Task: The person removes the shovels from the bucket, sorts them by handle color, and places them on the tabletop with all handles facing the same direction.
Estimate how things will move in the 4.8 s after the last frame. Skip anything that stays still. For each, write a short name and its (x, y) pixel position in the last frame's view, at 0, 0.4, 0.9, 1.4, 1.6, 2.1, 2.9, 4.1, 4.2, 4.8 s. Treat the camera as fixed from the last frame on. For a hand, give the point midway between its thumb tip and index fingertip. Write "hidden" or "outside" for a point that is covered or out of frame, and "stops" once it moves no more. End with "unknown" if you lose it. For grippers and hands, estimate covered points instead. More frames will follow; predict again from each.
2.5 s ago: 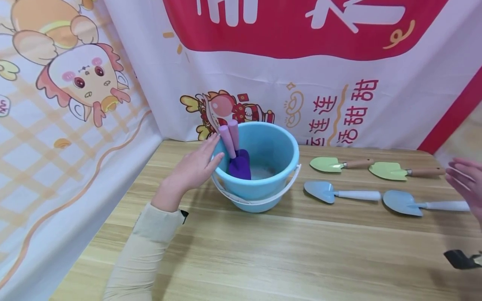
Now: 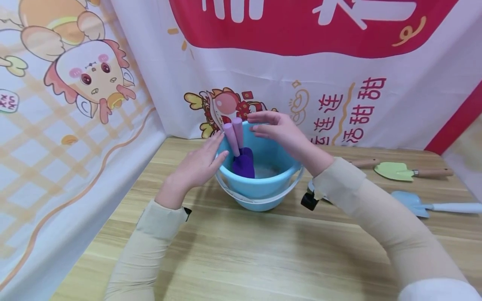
purple shovel with pink handle: (240, 145) (240, 145) (241, 145) (247, 145) (252, 145) (259, 144) (269, 134) (289, 123) (291, 123) (311, 119)
right hand: (248, 122) (238, 123) (233, 125) (242, 125) (247, 125) (257, 123) (271, 111) (316, 98) (321, 96) (354, 92)

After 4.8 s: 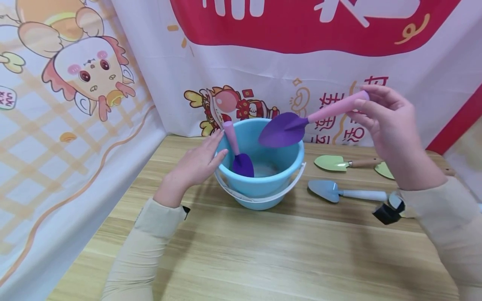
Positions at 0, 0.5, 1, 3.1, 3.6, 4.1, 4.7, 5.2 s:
purple shovel with pink handle: (313, 118) (335, 116) (360, 120) (377, 197) hidden hidden (355, 226) (354, 228)
right hand: (356, 91) (388, 93) (423, 103) (420, 191) unknown

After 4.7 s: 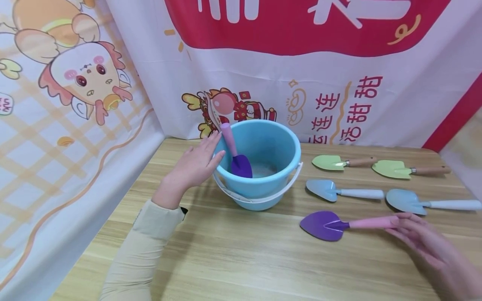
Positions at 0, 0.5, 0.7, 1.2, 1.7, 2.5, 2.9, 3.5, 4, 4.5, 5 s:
right hand: (392, 220) (385, 226) (386, 227) (390, 222) (395, 203) (371, 166) (343, 150) (283, 146) (249, 141) (232, 138) (225, 138)

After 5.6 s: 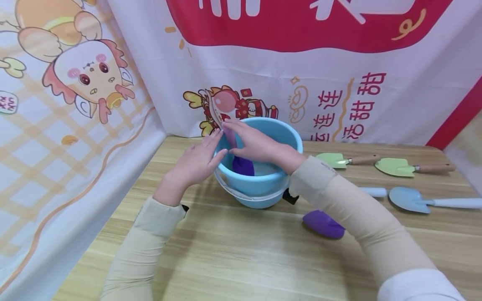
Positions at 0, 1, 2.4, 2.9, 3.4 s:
purple shovel with pink handle: (234, 148) (243, 153) (252, 151) (262, 141) (273, 136)
right hand: (222, 137) (235, 132) (247, 131) (264, 120) (286, 109)

